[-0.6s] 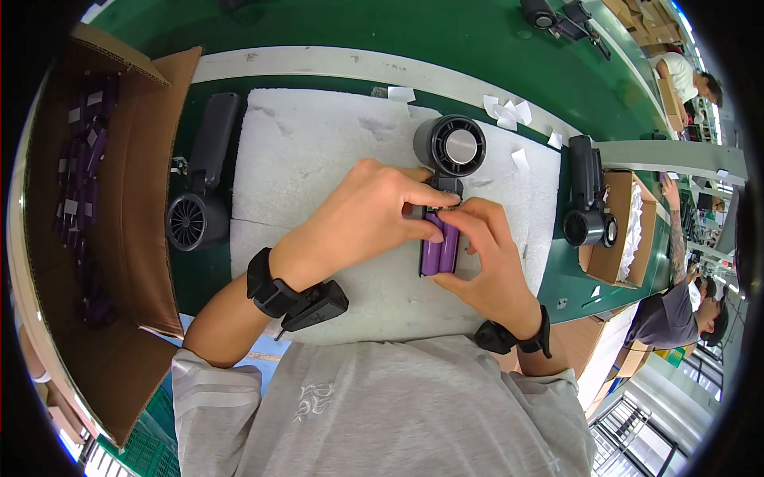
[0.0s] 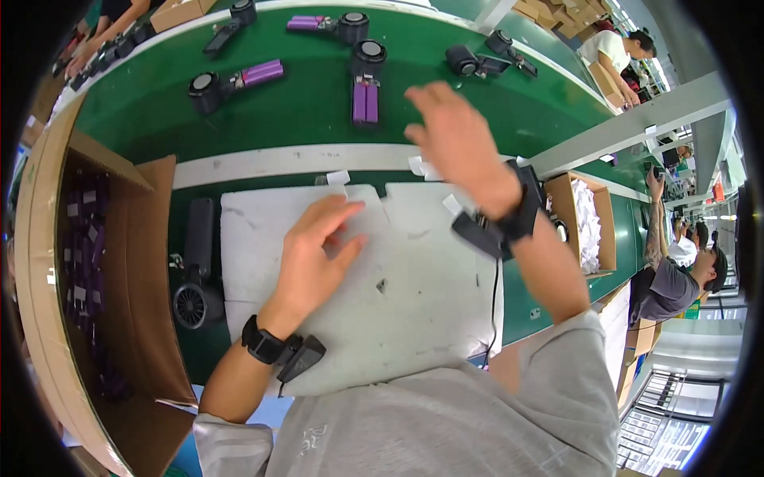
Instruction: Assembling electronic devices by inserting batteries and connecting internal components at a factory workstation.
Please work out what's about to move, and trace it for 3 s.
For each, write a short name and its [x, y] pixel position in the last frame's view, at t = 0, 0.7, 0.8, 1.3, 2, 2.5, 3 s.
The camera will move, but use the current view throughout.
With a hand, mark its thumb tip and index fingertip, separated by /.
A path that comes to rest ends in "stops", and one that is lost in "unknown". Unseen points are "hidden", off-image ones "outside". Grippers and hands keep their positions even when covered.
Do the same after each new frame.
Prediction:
black handheld fan body: [475, 62] [480, 104] [490, 137] [507, 210] stops
black handheld fan body: [511, 52] [511, 52] [511, 52] [511, 52] [548, 68] [458, 42] [481, 184]
left hand: [360, 237]/[361, 206] [359, 241]/[364, 227] [362, 241]/[367, 228] [354, 251]/[359, 237] [364, 277]/[363, 270] [354, 254]/[359, 241] [371, 236]/[374, 227]
right hand: [415, 139]/[412, 98] [486, 114]/[488, 91] [494, 153]/[496, 127] [515, 78]/[529, 77] [529, 60]/[538, 58] [434, 33]/[452, 37] [453, 153]/[479, 145]

